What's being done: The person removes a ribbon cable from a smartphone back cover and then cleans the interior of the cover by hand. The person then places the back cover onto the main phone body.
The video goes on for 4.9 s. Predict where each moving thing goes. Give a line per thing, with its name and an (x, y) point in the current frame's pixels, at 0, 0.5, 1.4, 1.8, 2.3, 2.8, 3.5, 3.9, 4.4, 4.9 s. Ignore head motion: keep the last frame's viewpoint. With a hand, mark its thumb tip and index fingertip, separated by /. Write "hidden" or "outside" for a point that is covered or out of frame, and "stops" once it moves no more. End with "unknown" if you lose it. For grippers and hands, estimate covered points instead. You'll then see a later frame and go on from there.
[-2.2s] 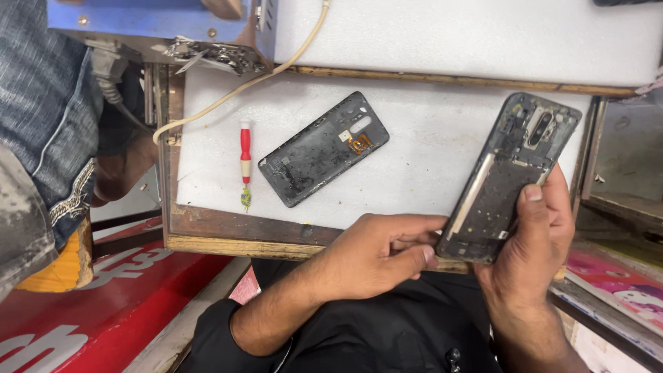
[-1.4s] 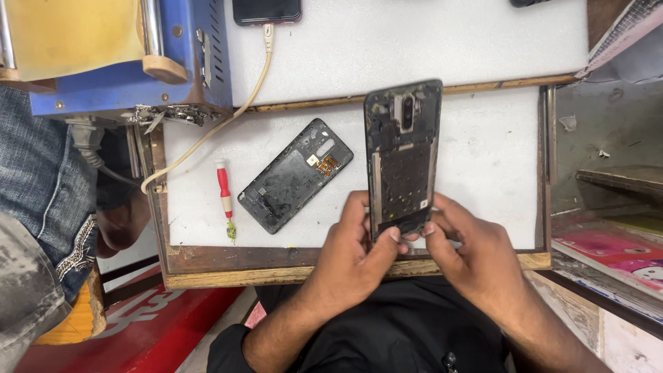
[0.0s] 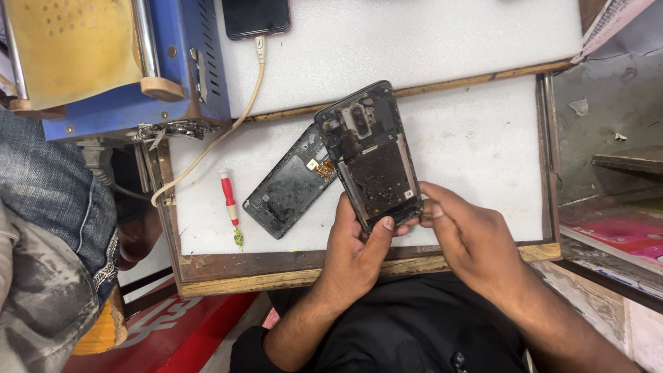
black smartphone body with exposed internals: (371, 160) (390, 171) (371, 163) (379, 162) (381, 161) (376, 160) (388, 168) (371, 166) (386, 178) (392, 184)
left hand: (387, 217)/(385, 190) (398, 223)/(385, 206) (385, 218)/(382, 190) (391, 214)/(391, 190) (392, 215)/(392, 192) (387, 215)/(386, 193) (397, 221)/(390, 207) (386, 220)/(382, 192) (389, 230)/(390, 200) (393, 228)/(397, 201)
right hand: (429, 211)/(418, 181) (423, 206)/(432, 205) (424, 217)/(419, 195) (427, 212)/(428, 200) (427, 215)/(426, 197) (424, 213)/(426, 196) (424, 213)/(430, 207) (507, 165)/(521, 175) (433, 177)/(411, 168) (434, 191)/(406, 186)

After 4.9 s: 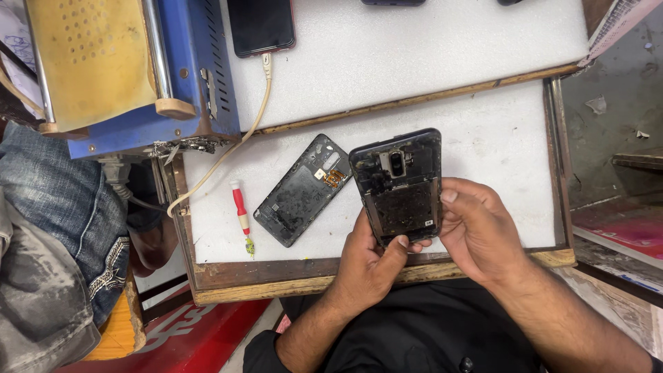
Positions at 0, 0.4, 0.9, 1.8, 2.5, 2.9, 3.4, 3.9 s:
black smartphone body with exposed internals: (400, 191) (396, 189) (402, 193) (395, 187) (389, 188) (390, 184) (392, 182) (416, 183)
left hand: (402, 235)/(406, 207) (403, 235)/(406, 208) (403, 238)/(408, 210) (396, 234)/(398, 202) (390, 234)/(391, 200) (396, 233)/(393, 197) (391, 233)/(392, 199) (407, 236)/(411, 209)
right hand: (443, 197)/(415, 193) (438, 203)/(412, 188) (437, 209)/(414, 197) (434, 221)/(410, 184) (429, 235)/(410, 179) (431, 227)/(411, 176) (433, 241)/(416, 178) (555, 163)/(540, 156)

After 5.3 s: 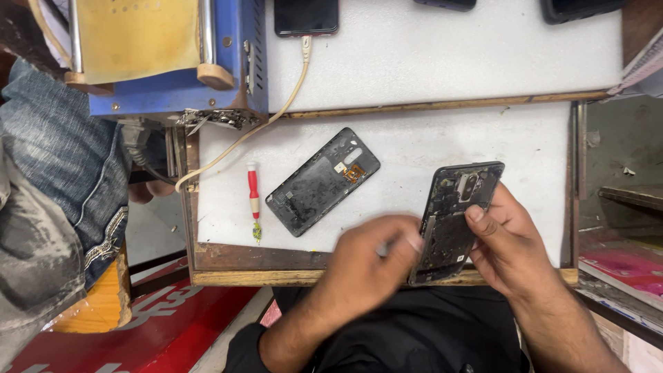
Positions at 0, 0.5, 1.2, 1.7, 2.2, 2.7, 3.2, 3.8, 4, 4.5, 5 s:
black smartphone body with exposed internals: (453, 225) (437, 226) (437, 227) (427, 217) (443, 210) (447, 209) (435, 220) (433, 222) (432, 222) (435, 220) (437, 218)
left hand: (415, 237)/(416, 223) (414, 204)/(436, 189) (411, 205)/(434, 192) (402, 185)/(425, 164) (399, 231)/(397, 212) (421, 246)/(423, 232) (398, 192)/(402, 180) (386, 190)/(387, 181) (401, 197)/(405, 187) (409, 191)/(406, 178) (414, 201)/(421, 181)
right hand: (475, 209)/(456, 187) (451, 223)/(440, 198) (450, 229)/(440, 208) (441, 207)/(429, 184) (460, 200)/(446, 181) (463, 203)/(449, 185) (452, 211)/(436, 192) (448, 214)/(434, 192) (447, 217)/(431, 195) (450, 217)/(436, 195) (452, 214)/(438, 194)

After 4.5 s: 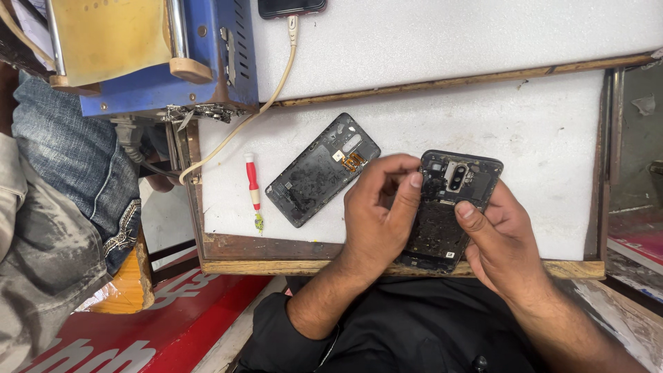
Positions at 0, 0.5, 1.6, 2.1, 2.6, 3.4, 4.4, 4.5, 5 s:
black smartphone body with exposed internals: (449, 209) (450, 207) (450, 207) (456, 204) (452, 211) (454, 223) (451, 217) (452, 214) (440, 219)
left hand: (419, 178)/(416, 165) (423, 189)/(430, 169) (422, 188)/(429, 168) (429, 209)/(424, 178) (417, 197)/(415, 169) (420, 204)/(426, 196) (420, 195)/(428, 186) (419, 197)/(428, 184) (407, 203)/(421, 175)
right hand: (465, 205)/(451, 181) (467, 202)/(454, 180) (469, 201)/(457, 178) (472, 198)/(460, 176) (473, 202)/(459, 178) (471, 225)/(470, 204) (469, 216)/(465, 192) (469, 216)/(463, 193) (464, 213)/(456, 188)

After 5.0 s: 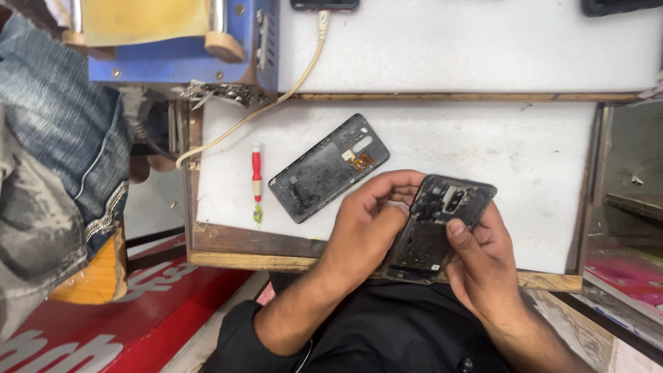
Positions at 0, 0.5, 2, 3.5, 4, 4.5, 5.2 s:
black smartphone body with exposed internals: (436, 228) (439, 224) (427, 214) (436, 214) (449, 209) stops
left hand: (408, 210)/(423, 183) (425, 234)/(433, 194) (422, 224)/(428, 190) (423, 227)/(427, 195) (430, 229)/(437, 192) (431, 224)/(431, 189) (431, 226)/(431, 190)
right hand: (457, 224)/(451, 200) (490, 200)/(474, 175) (473, 194)/(453, 178) (478, 200)/(458, 185) (487, 200)/(492, 181) (484, 192)/(488, 178) (483, 193)/(485, 180)

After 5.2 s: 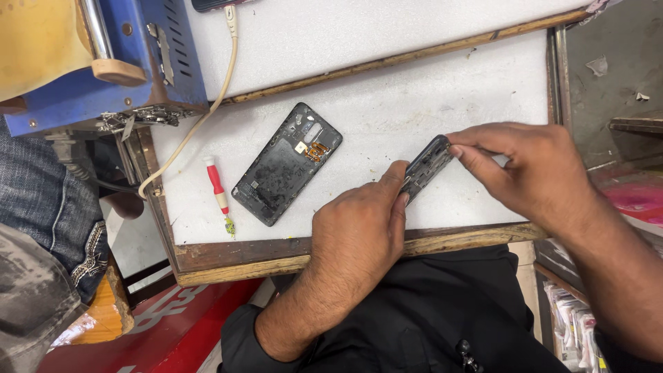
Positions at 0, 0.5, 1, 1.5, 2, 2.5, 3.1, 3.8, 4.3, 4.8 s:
black smartphone body with exposed internals: (418, 175) (419, 174) (419, 171) (422, 171) (414, 169) (409, 189) (403, 202) (408, 201) (394, 206) (397, 209)
left hand: (403, 200)/(397, 163) (406, 196)/(400, 158) (404, 193)/(395, 157) (408, 195)/(400, 159) (403, 188)/(393, 153) (396, 206)/(395, 170) (392, 211)/(392, 182) (388, 215)/(385, 182) (380, 219)/(375, 184) (382, 225)/(377, 191)
right hand: (452, 153)/(452, 139) (453, 143)/(462, 147) (476, 159)/(484, 158) (452, 156)/(473, 157) (467, 159)/(476, 164) (465, 172)/(444, 149) (450, 183)/(429, 161) (515, 141)/(499, 149) (452, 181)/(432, 154) (447, 180)/(435, 165)

